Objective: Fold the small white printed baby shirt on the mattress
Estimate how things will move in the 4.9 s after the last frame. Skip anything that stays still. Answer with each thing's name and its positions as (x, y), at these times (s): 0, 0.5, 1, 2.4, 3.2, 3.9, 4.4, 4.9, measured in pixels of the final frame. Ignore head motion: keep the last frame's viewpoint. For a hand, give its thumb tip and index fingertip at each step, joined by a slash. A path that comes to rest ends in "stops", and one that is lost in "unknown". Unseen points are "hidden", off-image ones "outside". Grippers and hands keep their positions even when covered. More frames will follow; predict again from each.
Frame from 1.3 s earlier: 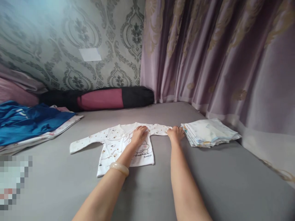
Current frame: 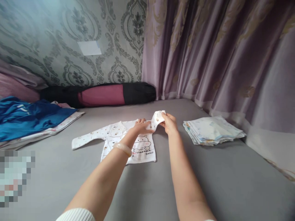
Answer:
white printed baby shirt: (130, 141) (128, 143) (123, 142) stops
left hand: (154, 131)/(151, 122) (124, 135)/(122, 128) (120, 139)/(120, 132) (118, 140)/(122, 134) (121, 139)/(125, 137) (122, 139)/(123, 129) (129, 140)/(130, 133) (123, 140)/(123, 133)
right hand: (162, 113)/(161, 114) (151, 115)/(150, 115) (137, 119)/(135, 119) (124, 129)/(126, 124) (126, 130)/(127, 128) (126, 130)/(125, 128) (135, 129)/(141, 122) (139, 127)/(145, 121)

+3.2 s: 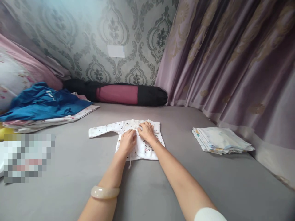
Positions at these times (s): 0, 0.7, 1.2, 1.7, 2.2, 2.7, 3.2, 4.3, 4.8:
left hand: (134, 136)/(137, 135) (135, 136)/(136, 126) (142, 138)/(142, 132) (135, 136)/(135, 131) (132, 136)/(134, 131) (130, 134)/(132, 129) (128, 133)/(130, 128) (123, 134)/(124, 131) (117, 136)/(118, 134)
right hand: (139, 128)/(139, 126) (139, 128)/(137, 127) (147, 128)/(152, 123) (151, 128)/(156, 123) (146, 126)/(150, 121) (146, 126)/(148, 121) (133, 130)/(135, 123) (146, 145)/(148, 136) (140, 144)/(141, 135)

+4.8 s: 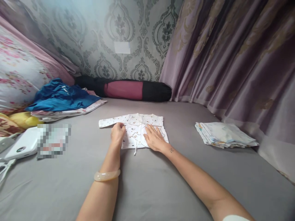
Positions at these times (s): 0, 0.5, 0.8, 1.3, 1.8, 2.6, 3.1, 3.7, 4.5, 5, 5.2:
left hand: (124, 127)/(124, 125) (132, 125)/(135, 122) (135, 126)/(139, 125) (136, 126)/(139, 125) (135, 125)/(137, 124) (133, 124)/(136, 123) (112, 123)/(112, 120) (106, 118)/(105, 118) (108, 107)/(112, 105) (127, 108)/(131, 106) (144, 116)/(146, 114)
right hand: (145, 134)/(146, 127) (139, 133)/(137, 128) (143, 121)/(142, 120) (142, 117)/(142, 119) (137, 120)/(138, 117) (151, 119)/(155, 116) (135, 122)/(138, 116) (135, 122)/(138, 117) (127, 119)/(127, 117) (143, 112)/(139, 113) (151, 113)/(146, 116)

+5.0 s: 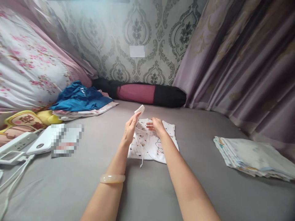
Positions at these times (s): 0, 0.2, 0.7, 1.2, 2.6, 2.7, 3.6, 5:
left hand: (136, 116)/(141, 113) (154, 125)/(156, 123) (137, 126)/(139, 122) (140, 132)/(144, 127) (148, 128)/(145, 122) (148, 128)/(145, 122) (151, 127)/(149, 121) (152, 129)/(152, 124)
right hand: (153, 119)/(149, 119) (162, 121)/(155, 124) (158, 128)/(156, 125) (163, 128)/(162, 126) (150, 129)/(152, 124) (150, 129)/(152, 124) (158, 128)/(159, 124) (155, 130)/(154, 125)

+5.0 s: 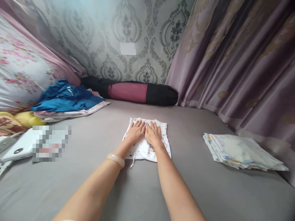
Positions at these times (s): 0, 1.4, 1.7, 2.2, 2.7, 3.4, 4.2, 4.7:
white printed baby shirt: (147, 139) (147, 139) (146, 141) (145, 142) (146, 140) (147, 128) stops
left hand: (144, 128)/(144, 123) (122, 137)/(119, 132) (125, 146)/(119, 137) (118, 162)/(126, 149) (122, 143)/(128, 142) (129, 125)/(132, 124) (130, 121)/(130, 124) (132, 120)/(131, 119)
right hand: (147, 128)/(147, 124) (174, 140)/(172, 139) (169, 149)/(169, 150) (170, 165)/(164, 155) (169, 152)/(162, 150) (168, 129)/(165, 126) (167, 126)/(166, 126) (165, 124)/(164, 123)

